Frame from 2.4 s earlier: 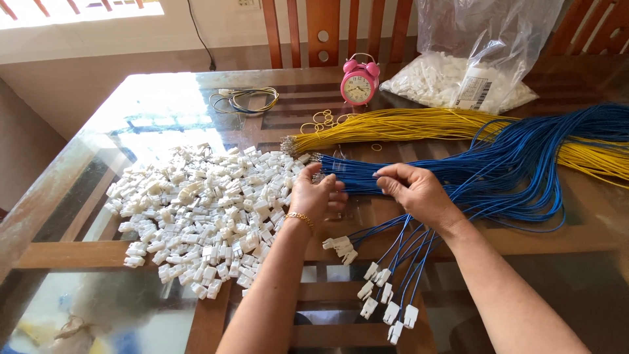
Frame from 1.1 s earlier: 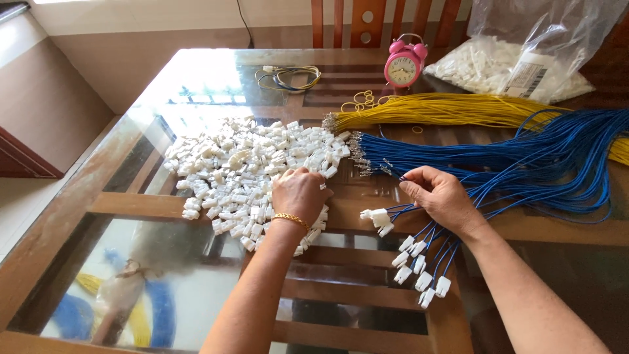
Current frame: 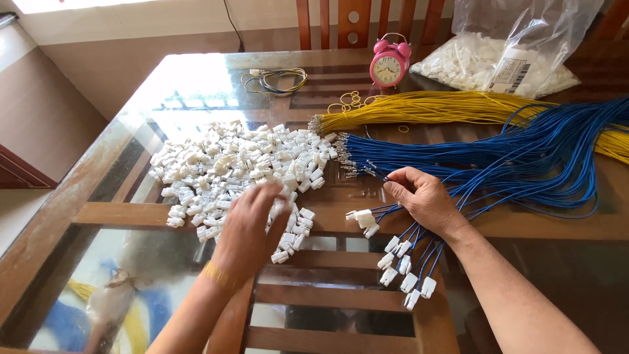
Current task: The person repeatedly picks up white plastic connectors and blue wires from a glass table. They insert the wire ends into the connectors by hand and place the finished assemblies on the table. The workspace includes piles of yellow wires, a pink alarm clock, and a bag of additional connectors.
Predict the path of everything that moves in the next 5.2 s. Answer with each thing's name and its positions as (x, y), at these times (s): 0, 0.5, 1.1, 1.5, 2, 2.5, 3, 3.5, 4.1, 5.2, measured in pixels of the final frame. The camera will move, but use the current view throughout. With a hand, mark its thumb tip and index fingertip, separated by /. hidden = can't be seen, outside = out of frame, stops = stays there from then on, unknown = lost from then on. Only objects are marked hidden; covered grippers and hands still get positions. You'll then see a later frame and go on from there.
small bunch of blue wires: (387, 180) (385, 182) (393, 172) (393, 172) (391, 171) (415, 164) (411, 168) (410, 171) (405, 174) (404, 175)
white plastic connector: hidden (322, 185) (350, 162) (368, 164) (361, 171) (363, 168) (367, 170) (366, 172) (367, 176) (371, 176)
left hand: (289, 211)/(289, 200) (322, 218)/(322, 210) (354, 166)/(352, 153) (371, 165)/(376, 161) (369, 171)/(373, 167) (367, 173)/(365, 164) (366, 172)/(364, 159) (363, 172)/(361, 158) (366, 177)/(361, 160) (373, 178)/(369, 160)
right hand: (386, 184)/(384, 182) (384, 186)/(381, 183) (393, 174)/(389, 174) (393, 173)/(388, 172) (388, 173)/(385, 176) (397, 168)/(399, 169) (393, 176)/(394, 173) (393, 180)/(394, 176) stops

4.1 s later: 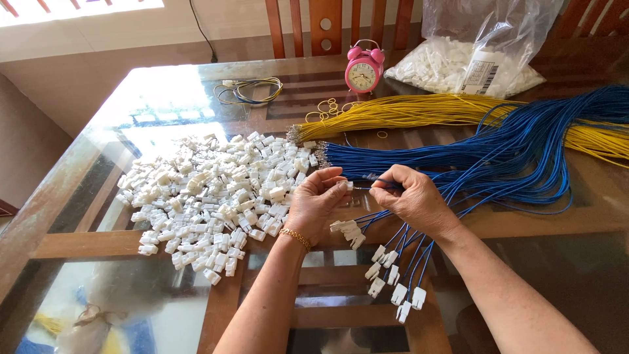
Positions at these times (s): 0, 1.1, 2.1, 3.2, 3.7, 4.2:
white plastic connector: (348, 186) (351, 186) hidden (334, 224) stops
white plastic connector: hidden hidden hidden (303, 230) (316, 202) (329, 172)
left hand: (347, 187)/(341, 171) (354, 189)/(349, 170) (360, 206)/(363, 188) (298, 196)/(300, 188) (312, 231)/(291, 216) (333, 173)/(329, 165)

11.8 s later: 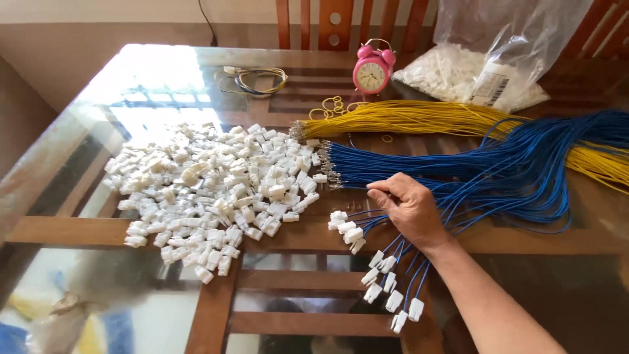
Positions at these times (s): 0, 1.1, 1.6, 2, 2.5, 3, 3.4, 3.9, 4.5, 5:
small bunch of blue wires: (371, 189) (379, 187) (382, 181) (377, 182) (381, 184) (383, 187) (377, 189) (379, 187) (376, 190) (375, 191)
white plastic connector: (319, 178) (318, 181) (341, 183) (343, 185) (345, 186) (344, 187) (347, 186) (344, 185) (347, 186) (348, 189)
right hand: (367, 192)/(364, 187) (375, 189)/(374, 184) (382, 185)/(381, 180) (378, 186)/(377, 182) (383, 187)/(382, 182) (381, 190)/(383, 185) (374, 194)/(378, 189) (378, 192)/(383, 187) (377, 196)/(378, 191) (376, 197)/(376, 193)

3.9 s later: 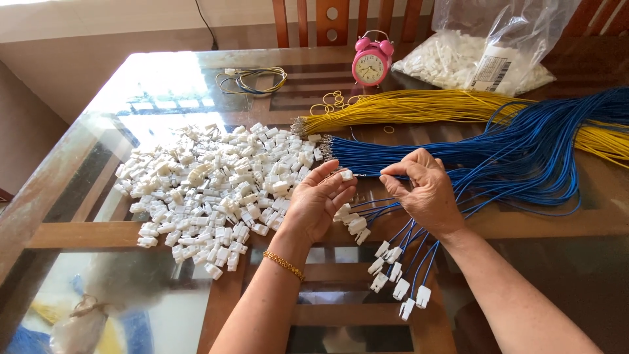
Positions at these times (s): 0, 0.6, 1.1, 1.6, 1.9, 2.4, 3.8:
small bunch of blue wires: (381, 175) (378, 179) (377, 180) (378, 178) (377, 180) (375, 179) (391, 210)
white plastic connector: (346, 175) (349, 176) (350, 178) (355, 180) (355, 179) (356, 179) (345, 218)
left hand: (339, 175)/(335, 163) (341, 176)/(338, 163) (344, 178)/(341, 166) (349, 179)/(346, 165) (349, 178)/(346, 164) (351, 179)/(348, 164) (316, 185)/(320, 170)

